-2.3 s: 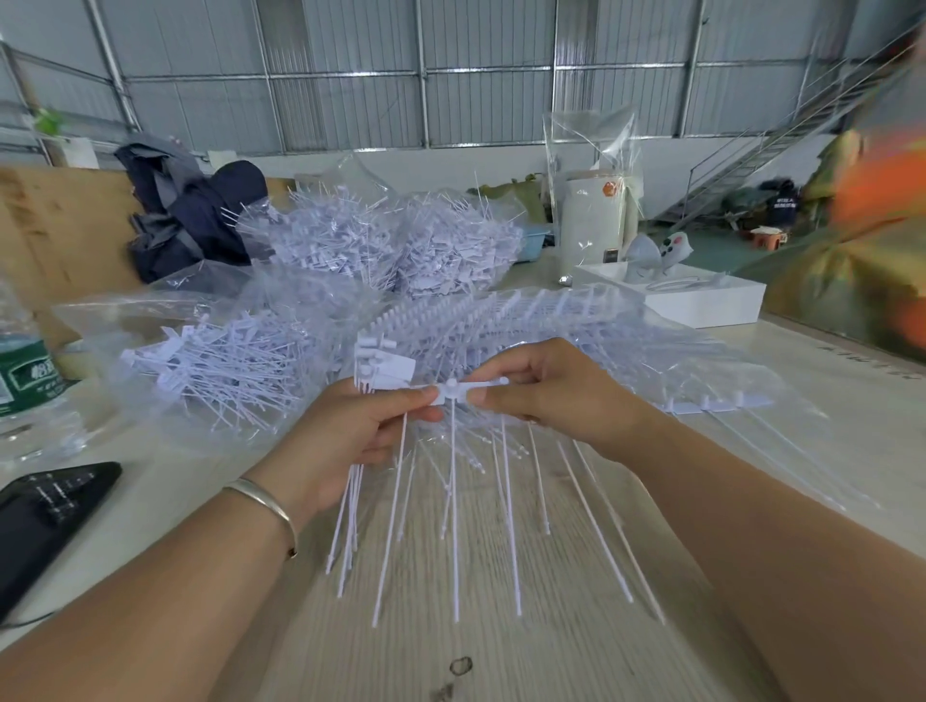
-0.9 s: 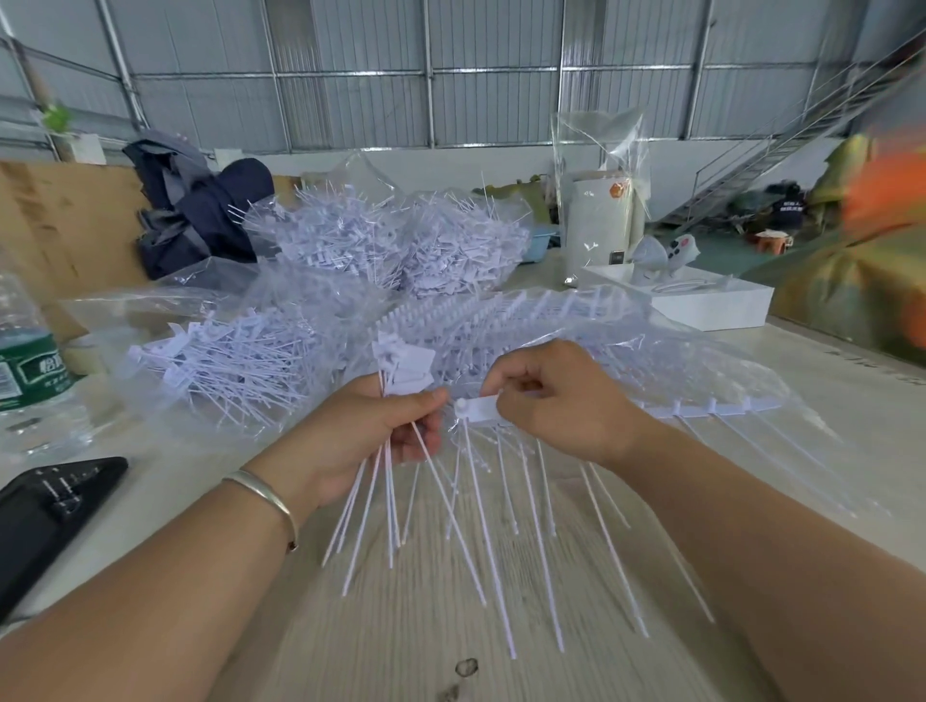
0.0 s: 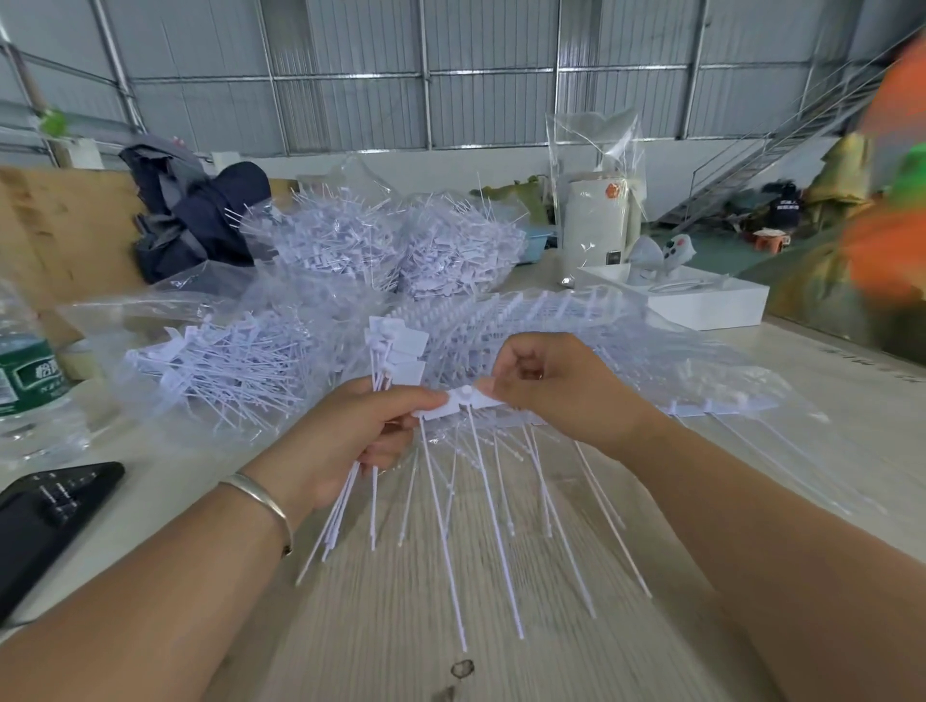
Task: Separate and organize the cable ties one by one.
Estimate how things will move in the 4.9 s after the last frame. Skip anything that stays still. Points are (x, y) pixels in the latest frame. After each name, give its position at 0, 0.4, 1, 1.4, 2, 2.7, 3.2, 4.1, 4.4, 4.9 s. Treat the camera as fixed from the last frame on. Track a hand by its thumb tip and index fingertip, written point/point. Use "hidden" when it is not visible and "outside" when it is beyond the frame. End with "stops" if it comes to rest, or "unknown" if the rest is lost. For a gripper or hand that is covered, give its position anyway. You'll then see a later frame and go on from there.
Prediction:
short row of joined white cable ties: (499, 446) (494, 444) (514, 454) (545, 428) (492, 456) (474, 448) (490, 459) (459, 443) (450, 451) (465, 447)
bundle of separated white cable ties: (373, 412) (378, 414) (402, 416) (371, 416) (386, 419) (387, 415) (395, 412) (376, 422) (375, 423) (395, 423)
left hand: (443, 401)/(410, 404) (450, 399)/(440, 418) (470, 433)/(442, 441) (441, 415)/(410, 404) (458, 384)/(445, 419) (453, 404)/(444, 410) (469, 439)/(456, 434) (430, 359)/(441, 387) (459, 386)/(431, 407) (461, 409)/(451, 419)
right hand: (478, 378)/(499, 391) (478, 385)/(482, 391) (490, 410)/(493, 411) (527, 380)/(515, 387) (474, 410)/(459, 400) (483, 391)/(470, 390) (493, 419)/(484, 410) (488, 412)/(479, 396) (472, 406)/(474, 398) (481, 387)/(473, 390)

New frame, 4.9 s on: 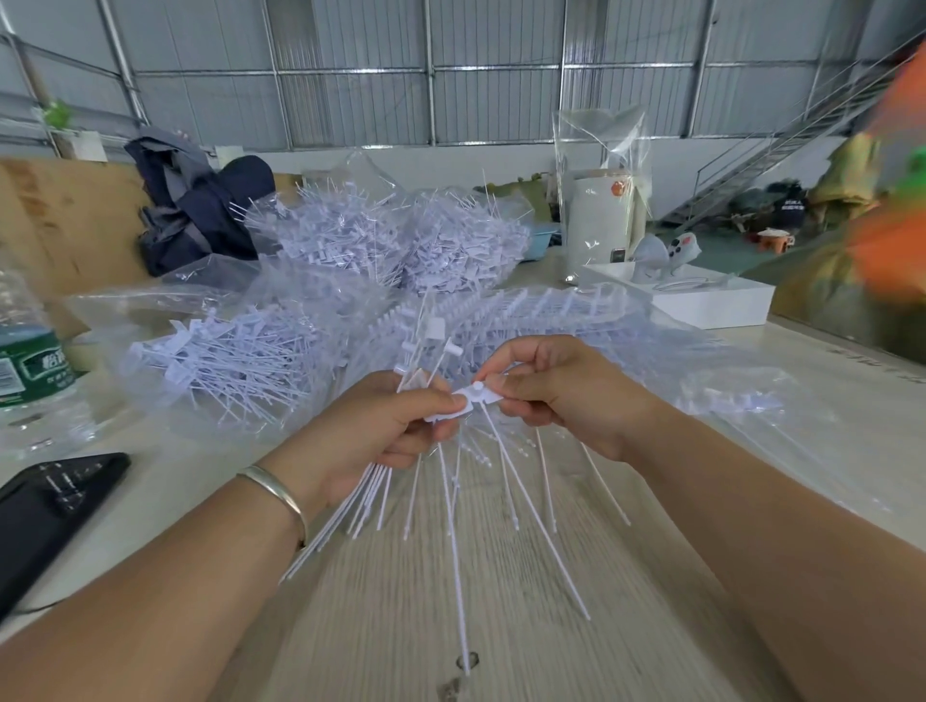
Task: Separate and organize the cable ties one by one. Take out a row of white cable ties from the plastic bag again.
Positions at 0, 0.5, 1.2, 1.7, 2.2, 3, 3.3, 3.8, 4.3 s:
short row of joined white cable ties: (470, 441) (517, 436) (460, 404) hidden hidden hidden hidden hidden hidden
bundle of separated white cable ties: (401, 417) (405, 428) (409, 425) (406, 416) (394, 382) (296, 271) (209, 272) (226, 343) hidden
left hand: (467, 403)/(456, 414) (470, 447)/(449, 451) (466, 374)/(485, 394) (469, 360)/(445, 397) (415, 318)/(397, 335) (387, 358)/(401, 374) (383, 371)/(383, 375) (381, 378)/(379, 379) (405, 386)/(391, 332)
right hand: (487, 382)/(478, 385) (493, 399)/(486, 402) (481, 368)/(474, 361) (467, 339)/(476, 338) (412, 452)/(405, 454) (341, 291)/(382, 328) (238, 280)/(268, 311) (254, 308)/(286, 290) (473, 306)/(441, 322)

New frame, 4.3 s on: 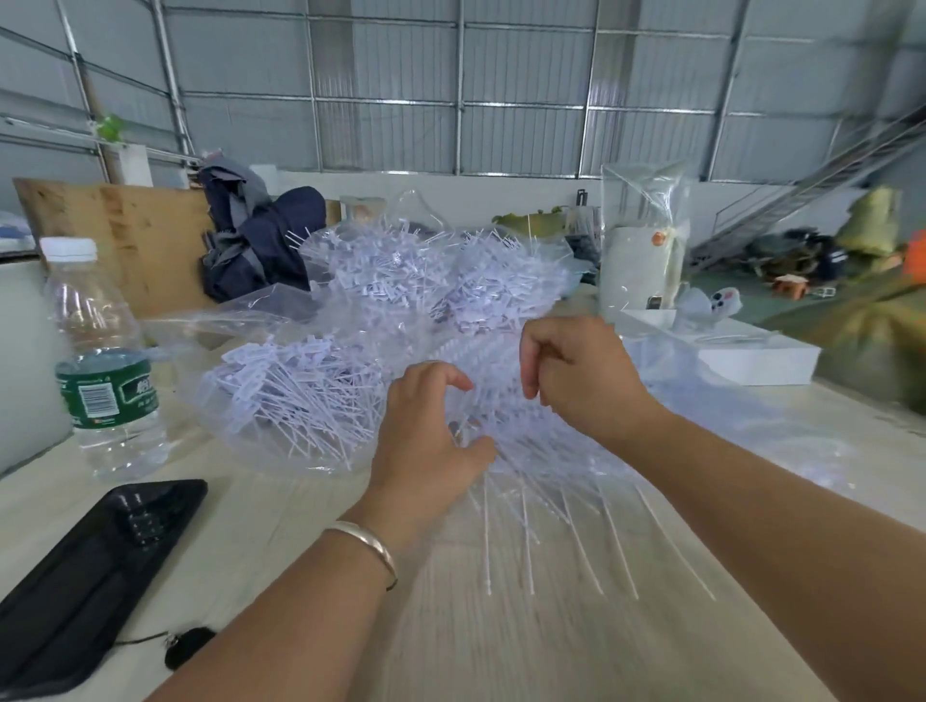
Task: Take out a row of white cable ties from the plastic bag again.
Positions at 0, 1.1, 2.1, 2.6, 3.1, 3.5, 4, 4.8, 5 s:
long row of joined white cable ties: hidden (669, 472) (696, 490) (716, 533) (736, 537) (736, 539) (695, 463) (627, 426) (634, 398)
left hand: (483, 435)/(473, 382) (478, 425)/(505, 428) (525, 465)/(539, 442) (514, 463)/(537, 447) (528, 488)/(534, 444) (530, 495)/(534, 430) (540, 497)/(569, 478) (432, 402)/(426, 411) (456, 406)/(458, 417)
right hand: (559, 366)/(531, 380) (571, 474)/(567, 444) (570, 488)/(590, 484) (584, 533)/(626, 518) (633, 532)/(666, 509) (607, 459)/(642, 470) (622, 454)/(637, 422) (544, 349)/(622, 383) (547, 361)/(628, 366)

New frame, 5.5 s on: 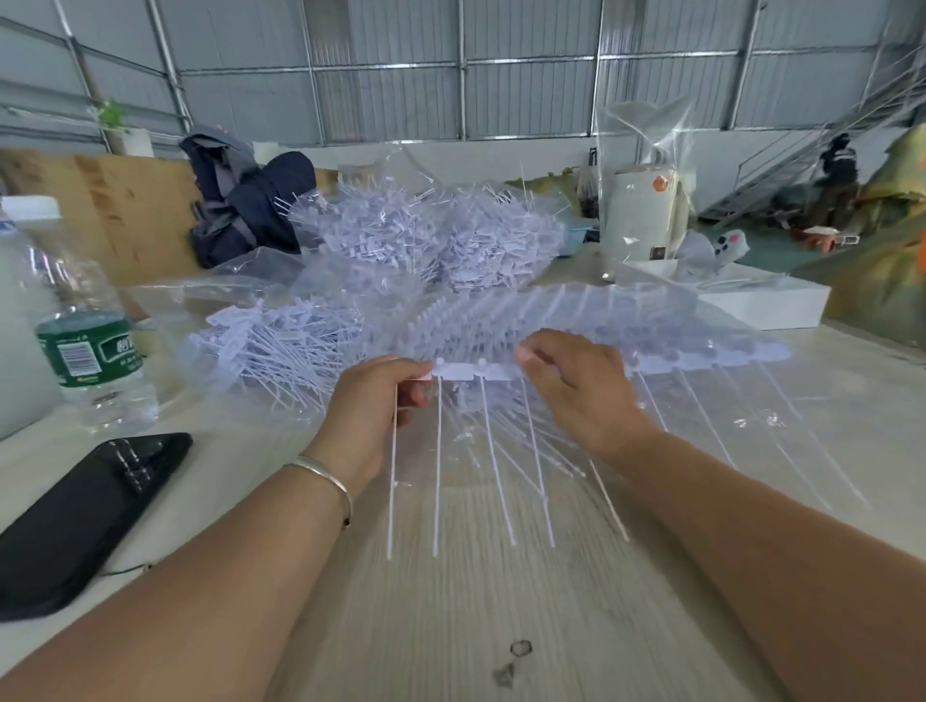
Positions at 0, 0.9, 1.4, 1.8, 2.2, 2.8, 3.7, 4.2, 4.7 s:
long row of joined white cable ties: (579, 388) (582, 389) (595, 378) (616, 379) (622, 390) (621, 397) (653, 390) (634, 377) (639, 400)
small bundle of separated white cable ties: hidden hidden hidden hidden hidden hidden (394, 437) (417, 441) (419, 445)
left hand: (426, 367)/(427, 372) (404, 351)/(405, 371) (421, 338)/(413, 357) (449, 364)/(452, 374) (445, 378)/(450, 381) (461, 390)/(465, 389) (458, 393)/(424, 395) (454, 349)/(455, 395) (479, 363)/(490, 398)
right hand: (523, 344)/(526, 371) (503, 354)/(497, 356) (510, 357)/(505, 354) (531, 357)/(526, 358) (546, 363)/(532, 357) (544, 367)/(532, 359) (570, 384)/(562, 383) (535, 331)/(579, 371) (531, 363)/(558, 374)

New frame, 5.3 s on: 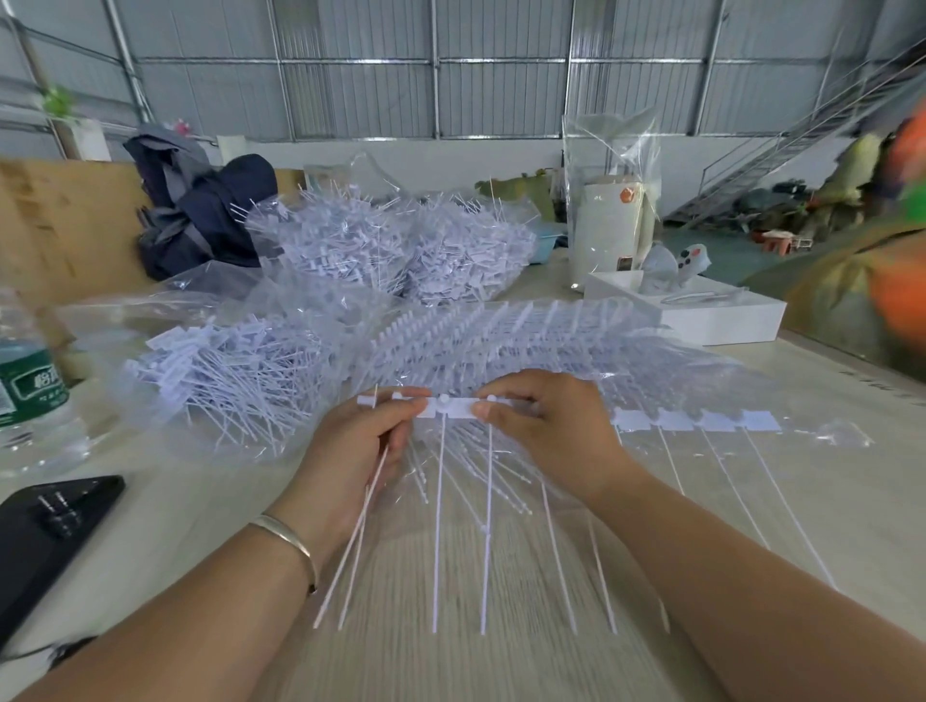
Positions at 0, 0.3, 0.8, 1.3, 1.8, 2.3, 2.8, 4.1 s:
long row of joined white cable ties: (593, 436) (595, 437) (600, 440) (598, 444) (631, 424) (631, 436) (616, 441) (625, 434)
small bundle of separated white cable ties: (370, 470) (381, 477) (387, 478) (379, 481) (380, 485) (388, 482) (395, 478) (385, 482)
left hand: (419, 401)/(430, 397) (429, 401)/(427, 427) (442, 401)/(441, 437) (445, 422)/(422, 433) (444, 468)/(427, 472) (454, 436)/(435, 444) (450, 410)/(433, 425) (450, 403)/(434, 442)
right hand: (473, 398)/(472, 397) (482, 397)/(476, 402) (489, 411)/(479, 406) (486, 424)/(477, 419) (514, 430)/(515, 436) (466, 418)/(528, 422) (473, 433)/(458, 419) (488, 433)/(487, 415)

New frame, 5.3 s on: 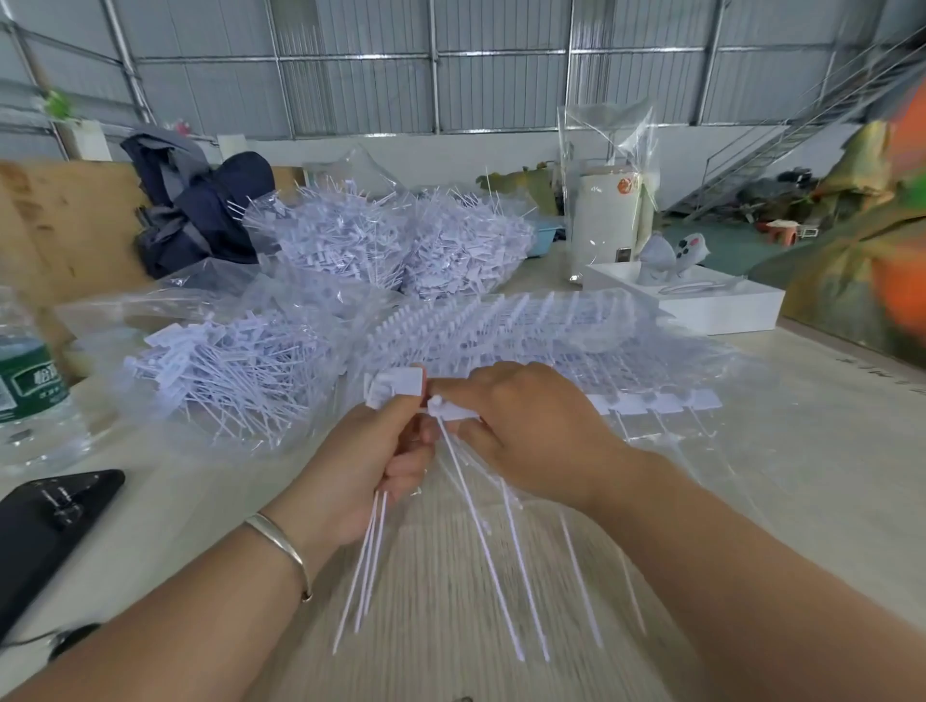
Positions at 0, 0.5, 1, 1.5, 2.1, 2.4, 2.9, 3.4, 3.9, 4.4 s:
long row of joined white cable ties: (579, 427) (569, 417) (556, 419) (564, 433) (566, 431) (565, 430) (563, 431) (555, 430) (548, 442) (538, 416)
left hand: (427, 368)/(429, 426) (443, 384)/(423, 417) (447, 404)/(449, 422) (452, 419)/(453, 430) (447, 412)/(462, 430) (446, 393)/(454, 403) (429, 376)/(426, 411) (447, 389)/(425, 414) (440, 406)/(424, 420) (433, 397)/(427, 413)
right hand: (450, 405)/(414, 374) (461, 383)/(504, 403) (462, 365)/(480, 408) (456, 379)/(488, 413) (453, 377)/(484, 396) (490, 394)/(481, 398) (484, 408)/(463, 405) (478, 408)/(436, 391) (454, 394)/(431, 393) (459, 364)/(509, 391)

